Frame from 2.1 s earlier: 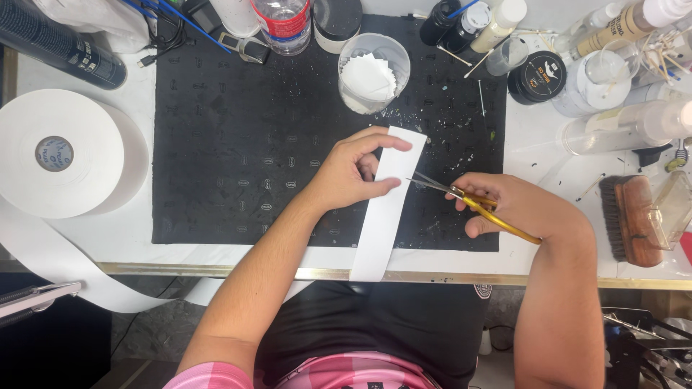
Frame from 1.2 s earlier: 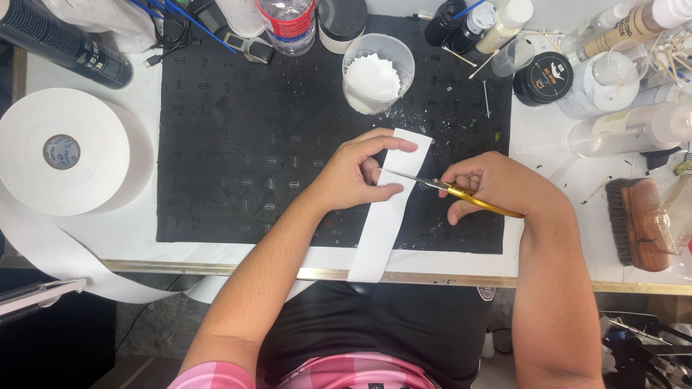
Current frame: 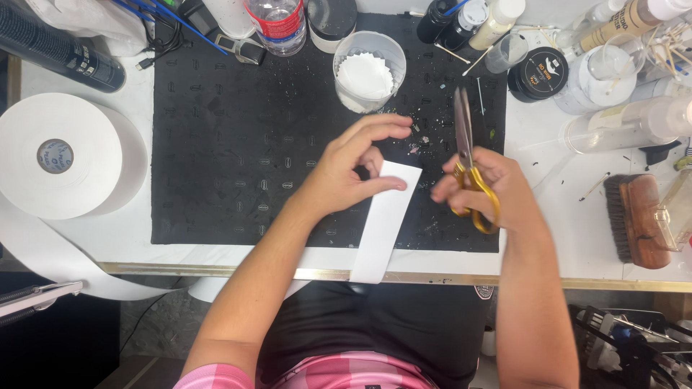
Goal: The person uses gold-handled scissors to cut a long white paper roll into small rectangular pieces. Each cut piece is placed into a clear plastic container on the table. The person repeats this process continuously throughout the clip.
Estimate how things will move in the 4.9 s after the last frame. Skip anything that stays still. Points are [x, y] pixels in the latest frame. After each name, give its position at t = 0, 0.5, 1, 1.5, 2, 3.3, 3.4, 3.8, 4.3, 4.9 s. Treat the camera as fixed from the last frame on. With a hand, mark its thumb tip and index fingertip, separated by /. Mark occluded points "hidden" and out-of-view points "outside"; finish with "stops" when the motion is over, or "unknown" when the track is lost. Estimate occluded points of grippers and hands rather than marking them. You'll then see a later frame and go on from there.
gold-handled scissors: [468, 168] [457, 147] [463, 196] [448, 191] [450, 193] [490, 184] [492, 184] [474, 176] [476, 154] [478, 200]
long white paper strip: [382, 221] [385, 213] [382, 214] [382, 216] [383, 217] [375, 213] [379, 215] [397, 212] [405, 208] [388, 208]
left hand: [402, 186]/[406, 131] [401, 185]/[402, 164] [392, 194]/[406, 154] [392, 199]/[411, 151] [391, 199]/[409, 152] [369, 142]/[392, 76] [365, 132]/[393, 68] [409, 166]/[416, 93] [428, 178]/[427, 146] [406, 190]/[426, 145]
right hand: [450, 195]/[450, 173] [423, 165]/[440, 144] [469, 238]/[454, 201] [447, 223]/[437, 198] [448, 224]/[442, 199] [531, 210]/[466, 194] [529, 210]/[466, 192] [456, 196]/[452, 175] [435, 164]/[454, 148] [474, 237]/[467, 204]

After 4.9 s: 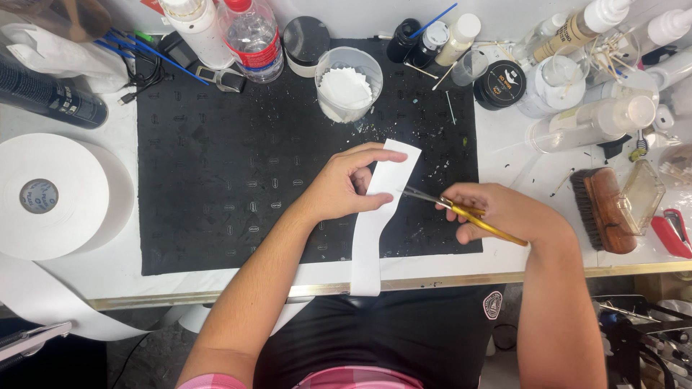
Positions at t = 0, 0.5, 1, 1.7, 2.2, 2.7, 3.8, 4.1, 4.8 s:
gold-handled scissors: [454, 207] [432, 193] [438, 198] [442, 202] [449, 173] [467, 152] [433, 192] [433, 193] [434, 201]
long white paper strip: [371, 220] [369, 223] [366, 226] [358, 216] [370, 229] [387, 221] [369, 226] [369, 226] [365, 217]
small white paper piece: hidden hidden [378, 130] [345, 87] [343, 90] hidden hidden hidden hidden
left hand: [386, 203]/[401, 159] [386, 206]/[401, 160] [378, 181]/[381, 124] [356, 147]/[355, 81] [396, 193]/[390, 143] [398, 192]/[400, 166] [383, 198]/[399, 155] [383, 199]/[399, 155] [365, 158]/[357, 93]
right hand: [454, 243]/[445, 213] [432, 227]/[423, 202] [433, 227]/[431, 206] [443, 221]/[431, 212] [423, 189]/[430, 166] [427, 159]/[449, 142] [432, 229]/[422, 200] [430, 230]/[424, 202] [432, 220]/[426, 209]

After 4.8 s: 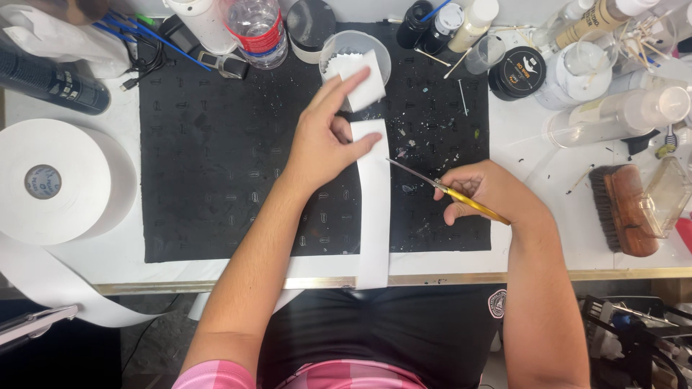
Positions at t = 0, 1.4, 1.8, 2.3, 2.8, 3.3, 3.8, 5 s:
gold-handled scissors: [448, 191] [459, 150] [483, 173] [455, 187] [455, 183] [456, 186] [450, 196] [462, 165]
long white paper strip: [374, 207] [390, 212] [393, 205] [387, 211] [388, 212] [388, 214] [374, 204] [408, 224]
small white paper piece: [362, 81] [363, 61] [363, 61] [363, 61] hidden hidden hidden hidden
left hand: [375, 145]/[368, 75] [405, 168]/[387, 165] [400, 176]/[412, 138] [396, 192]/[417, 142] [397, 194]/[418, 144] [397, 195]/[418, 144] [370, 142]/[364, 67] [423, 178]/[412, 144]
right hand: [444, 211]/[439, 199] [424, 163]/[438, 149] [463, 205]/[464, 166] [454, 229]/[439, 193] [453, 227]/[438, 191] [450, 221]/[445, 194] [451, 210]/[439, 206] [427, 179]/[440, 160]

